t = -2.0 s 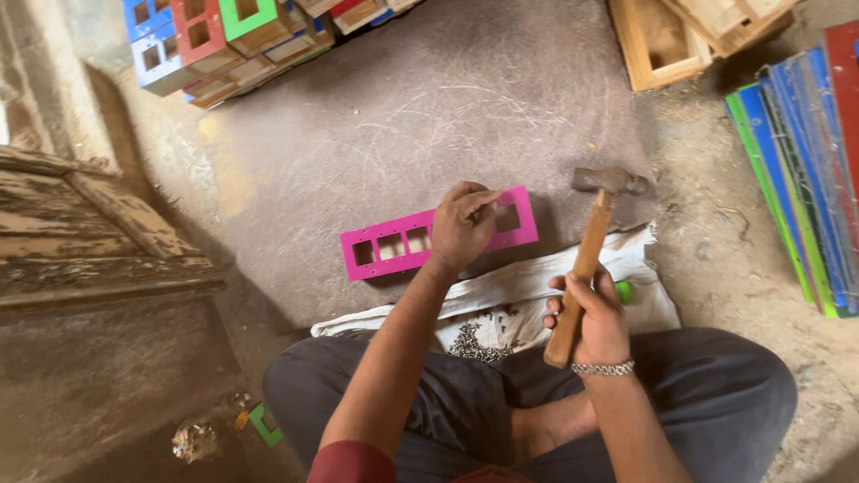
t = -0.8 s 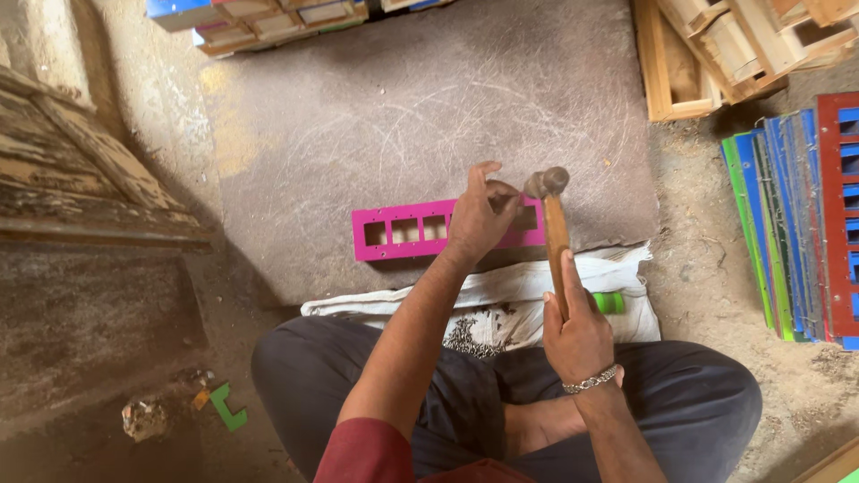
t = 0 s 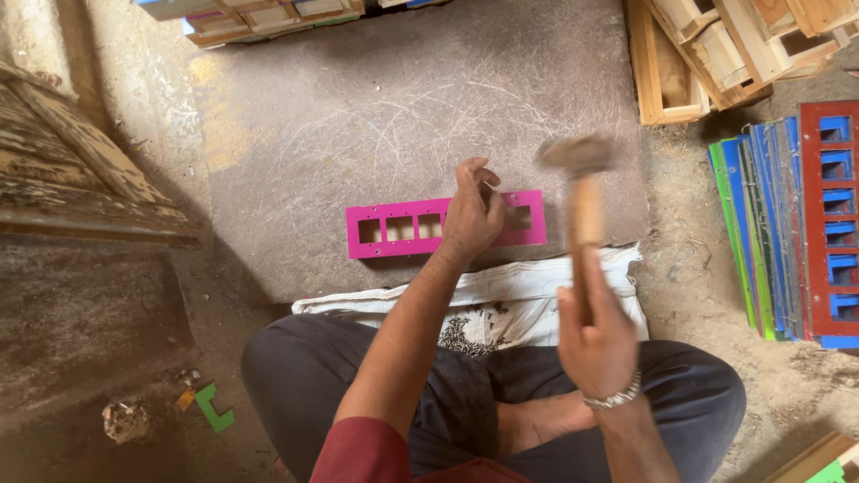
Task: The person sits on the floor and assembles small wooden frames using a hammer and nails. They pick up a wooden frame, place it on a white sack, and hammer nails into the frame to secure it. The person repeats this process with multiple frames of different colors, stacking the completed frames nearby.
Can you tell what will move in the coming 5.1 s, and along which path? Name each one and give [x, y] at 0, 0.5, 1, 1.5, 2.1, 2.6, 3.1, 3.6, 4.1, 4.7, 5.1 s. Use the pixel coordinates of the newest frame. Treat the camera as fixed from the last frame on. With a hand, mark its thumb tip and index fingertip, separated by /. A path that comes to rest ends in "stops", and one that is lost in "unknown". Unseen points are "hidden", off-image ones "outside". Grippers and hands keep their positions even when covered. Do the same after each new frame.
pink-faced wooden frame: [446, 225] [446, 221] [450, 225] [481, 223] [487, 214] [487, 214] [487, 214] [487, 214] [487, 214] [494, 209] [497, 207]
wooden-handled hammer: [585, 221] [550, 225] [600, 256] [606, 275] [606, 281] [599, 282] [606, 291] [608, 280] [608, 272] [603, 263] [625, 252]
left hand: [492, 194]/[480, 161] [486, 188]/[481, 174] [462, 211]/[448, 173] [399, 262]/[394, 190] [472, 351]/[488, 345] [480, 356]/[477, 351] [471, 360]/[474, 355] [488, 354]/[485, 348] [397, 214]/[401, 206] [406, 202]/[408, 196] [409, 204]/[412, 197]
right hand: [565, 293]/[593, 258] [535, 286]/[557, 249] [562, 291]/[610, 256] [582, 286]/[613, 256] [588, 285]/[591, 285] [578, 285]/[588, 285] [585, 291]/[589, 288] [583, 286]/[588, 285] [585, 279]/[591, 278] [592, 272]/[597, 262] [579, 284]/[612, 257]

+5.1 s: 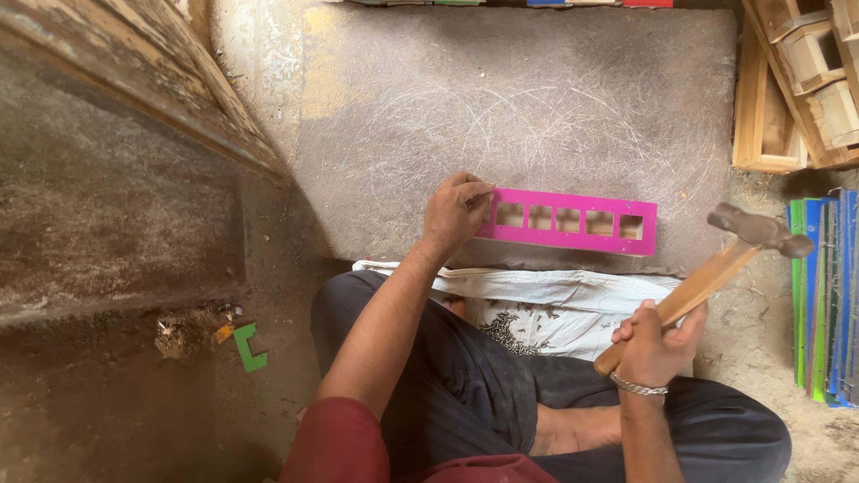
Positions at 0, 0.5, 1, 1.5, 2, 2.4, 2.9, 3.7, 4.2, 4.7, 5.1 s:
pink-faced wooden frame: [557, 221] [559, 220] [559, 221] [559, 215] [556, 219] [555, 221] [548, 182] [512, 174] [511, 194] [514, 204] [513, 204]
wooden-handled hammer: [695, 286] [541, 245] [522, 225] [531, 225] [620, 256] [573, 256] [651, 316] [630, 309] [628, 310] [570, 244] [583, 251]
left hand: [487, 196]/[490, 191] [485, 194]/[473, 168] [485, 191]/[462, 164] [482, 191]/[458, 159] [468, 190]/[457, 165] [472, 193]/[461, 169] [501, 227]/[494, 184] [504, 181]/[545, 149] [527, 230]/[514, 180] [522, 226]/[515, 187] [522, 229]/[514, 189]
right hand: [641, 308]/[678, 289] [533, 298]/[556, 257] [523, 278]/[537, 233] [531, 284]/[547, 241] [509, 292]/[510, 275] [556, 301]/[598, 264] [610, 336]/[664, 316] [602, 328]/[645, 305] [598, 329]/[653, 300] [557, 300]/[581, 254] [563, 299]/[591, 254]

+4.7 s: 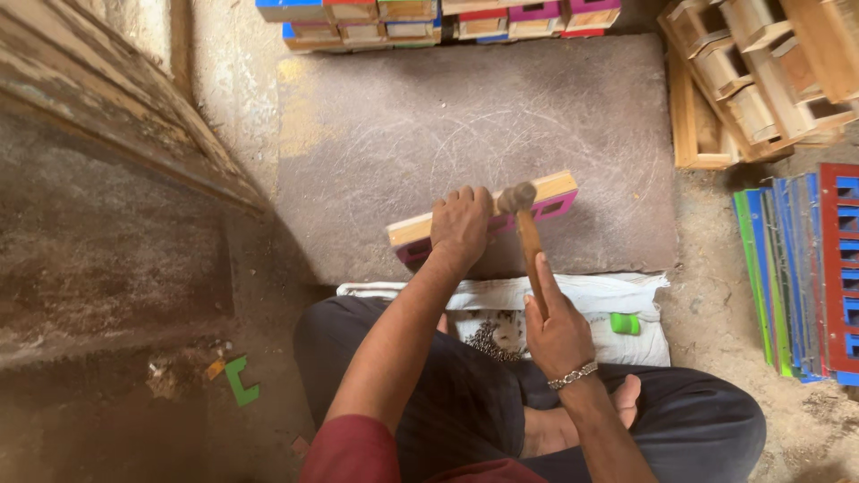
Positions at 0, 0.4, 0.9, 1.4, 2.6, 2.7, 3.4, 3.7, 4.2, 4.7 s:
pink-faced wooden frame: [483, 217] [482, 218] [479, 217] [475, 211] [443, 226] stops
wooden-handled hammer: [532, 248] [542, 253] [549, 267] [605, 300] [565, 292] [566, 294] [575, 293] [578, 292] [578, 291] [579, 276]
left hand: [492, 237]/[481, 202] [492, 240]/[479, 204] [492, 241]/[478, 194] [480, 239]/[479, 183] [497, 356]/[496, 354] [502, 355]/[495, 352] [494, 275]/[499, 271] [493, 207]/[496, 199] [504, 198]/[506, 195] [505, 204]/[505, 202]
right hand: [525, 300]/[542, 256] [530, 299]/[549, 255] [538, 308]/[569, 266] [589, 303]/[620, 278] [545, 310]/[581, 279] [545, 310]/[581, 281] [557, 306]/[590, 277] [561, 306]/[592, 277] [562, 305]/[590, 277] [555, 307]/[595, 272]

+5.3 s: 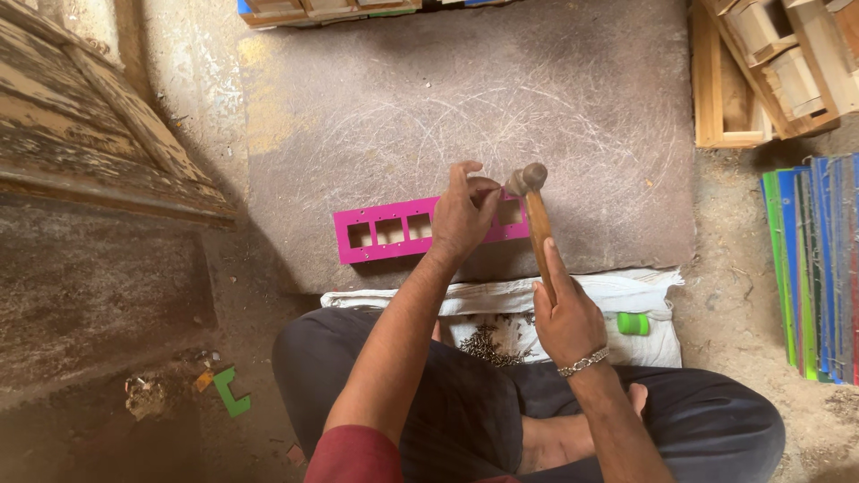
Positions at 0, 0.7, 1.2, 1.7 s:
wooden-handled hammer: [542, 235] [543, 226] [561, 222] [529, 216]
left hand: [496, 192]/[476, 166] [496, 192]/[471, 166] [485, 192]/[467, 163] [477, 190]/[467, 170]
right hand: [535, 287]/[552, 239] [538, 284]/[553, 237] [550, 282]/[578, 240] [529, 274]/[545, 229]

